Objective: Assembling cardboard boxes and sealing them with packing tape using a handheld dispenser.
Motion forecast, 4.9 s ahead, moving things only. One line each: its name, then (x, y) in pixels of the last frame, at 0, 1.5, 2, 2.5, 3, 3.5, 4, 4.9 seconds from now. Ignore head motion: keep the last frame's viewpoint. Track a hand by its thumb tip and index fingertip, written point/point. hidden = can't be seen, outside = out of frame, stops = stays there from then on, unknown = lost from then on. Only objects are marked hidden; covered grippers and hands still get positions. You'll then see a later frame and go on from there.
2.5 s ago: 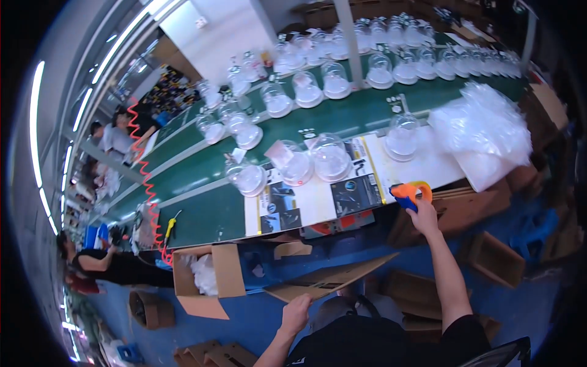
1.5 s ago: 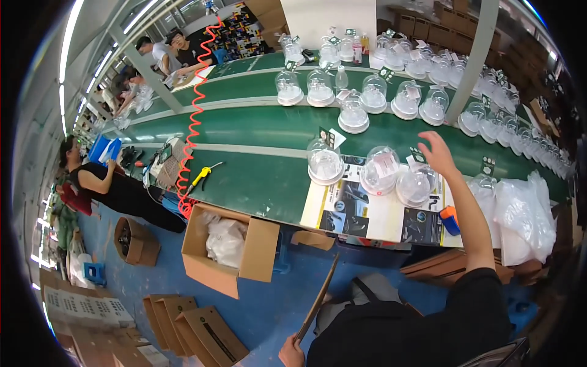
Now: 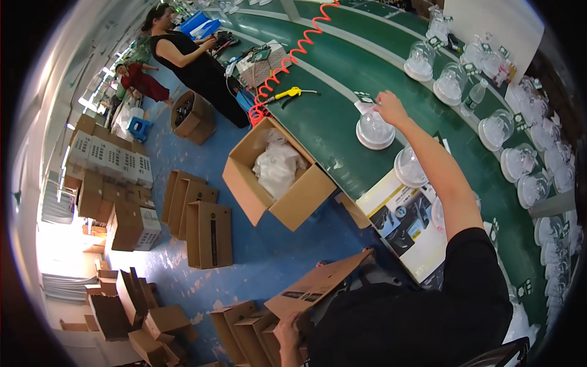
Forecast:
long brown cardboard box: (316, 284) (294, 292) (335, 282) (343, 268) (343, 272) (351, 271) (351, 272) (333, 266)
left hand: (296, 320)/(297, 313) (229, 299)/(238, 282) (272, 270)/(263, 255) (308, 273)/(310, 263) (301, 272)/(305, 262) (301, 265)/(306, 257) (305, 253)/(305, 248) (291, 226)/(287, 227)
right hand: (373, 108)/(377, 101) (313, 318)/(304, 308) (318, 290)/(317, 284) (320, 274)/(321, 272) (373, 294)/(379, 298) (393, 290)/(392, 289) (386, 290)/(392, 293) (372, 297)/(376, 296)

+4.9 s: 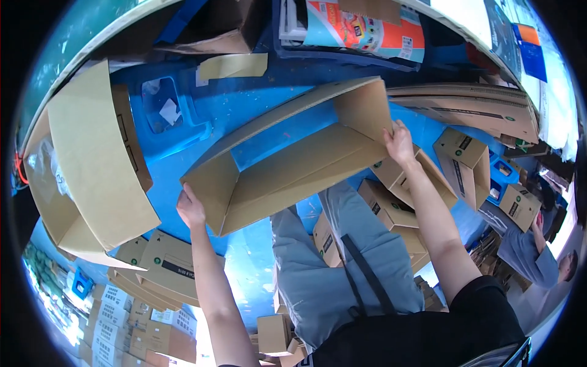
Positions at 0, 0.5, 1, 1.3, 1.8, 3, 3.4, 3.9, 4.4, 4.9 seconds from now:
long brown cardboard box: (289, 154) (283, 161) (292, 158) (299, 152) (286, 148) (281, 154) (286, 150) (285, 150) (296, 140) (298, 143)
left hand: (184, 185)/(187, 189) (194, 184)/(200, 191) (234, 166)/(227, 166) (267, 230)/(254, 212) (250, 198)/(237, 191) (236, 187)/(220, 188) (236, 188)/(220, 187) (229, 191)/(218, 190) (233, 181)/(216, 180) (230, 178)/(219, 178)
right hand: (383, 130)/(385, 123) (362, 144)/(373, 115) (348, 188)/(352, 148) (361, 189)/(350, 160) (345, 150)/(349, 140) (261, 162)/(238, 147) (270, 170)/(249, 157) (275, 180)/(252, 157) (277, 174)/(256, 153) unknown

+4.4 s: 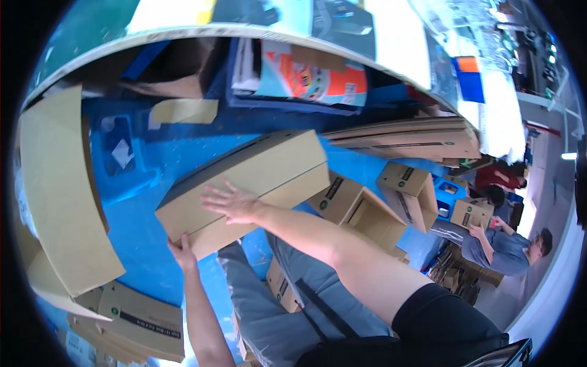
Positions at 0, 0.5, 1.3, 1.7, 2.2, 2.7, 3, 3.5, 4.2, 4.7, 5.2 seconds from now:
orange and blue tape dispenser: (469, 78) (469, 78) (336, 232) (235, 241) (220, 241) (220, 239) (220, 239) (217, 239) (208, 235) (201, 239) (212, 233)
long brown cardboard box: (246, 191) (246, 194) (238, 199) (239, 193) (239, 193) (226, 200) (226, 200) (226, 200) (226, 200) (226, 200) (247, 206)
left hand: (188, 232)/(172, 231) (184, 228)/(173, 228) (183, 235)/(173, 235) (188, 232)/(175, 235) (196, 226)/(178, 230) (194, 242)/(192, 236) (204, 238)/(208, 230) (198, 238)/(201, 237) (166, 243)/(171, 244) (178, 233)/(181, 234) (189, 219)/(193, 220)
right hand: (230, 223)/(209, 204) (470, 88)/(489, 76) (356, 248)/(345, 223) (251, 253)/(239, 238) (231, 252)/(224, 234) (228, 248)/(224, 230) (230, 250)/(227, 230) (227, 249)/(225, 232) (204, 242)/(216, 221) (197, 246)/(211, 227) (208, 232)/(218, 213)

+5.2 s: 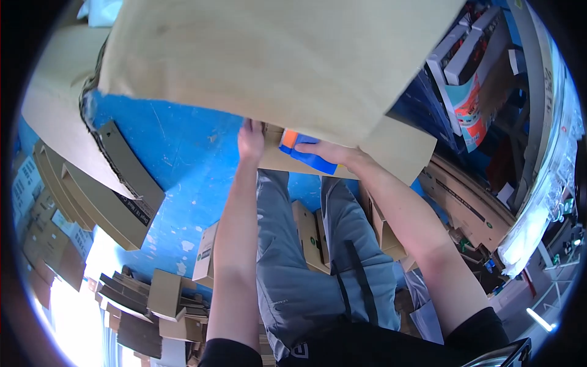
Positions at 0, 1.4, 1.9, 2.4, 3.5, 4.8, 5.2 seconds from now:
orange and blue tape dispenser: (305, 150) (443, 181) (420, 163) (425, 174) (409, 222) (388, 229) (384, 217)
long brown cardboard box: (349, 150) (343, 141) (335, 140) (369, 141) (363, 151) (413, 167) (413, 167)
left hand: (273, 115)/(269, 118) (238, 120)/(234, 119) (237, 122)/(232, 122) (334, 145)/(338, 127) (396, 160)/(392, 143) (431, 114)/(430, 116) (428, 102)/(424, 100)
right hand: (306, 146)/(322, 135) (440, 184)/(445, 176) (417, 167)/(425, 162) (426, 172)/(429, 183) (412, 222)/(403, 220) (392, 230)/(384, 230) (390, 218)/(379, 224)

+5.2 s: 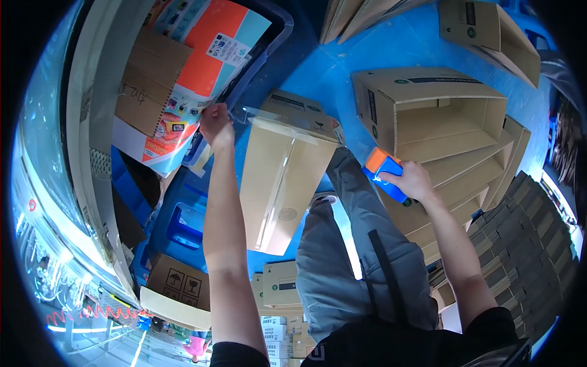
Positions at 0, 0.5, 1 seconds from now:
orange and blue tape dispenser: (385, 172) (370, 163) (364, 153)
left hand: (223, 104)/(224, 106) (228, 106)/(226, 106) (274, 107)/(275, 107)
right hand: (382, 176)/(397, 174) (360, 161)/(380, 164) (356, 148)/(373, 154)

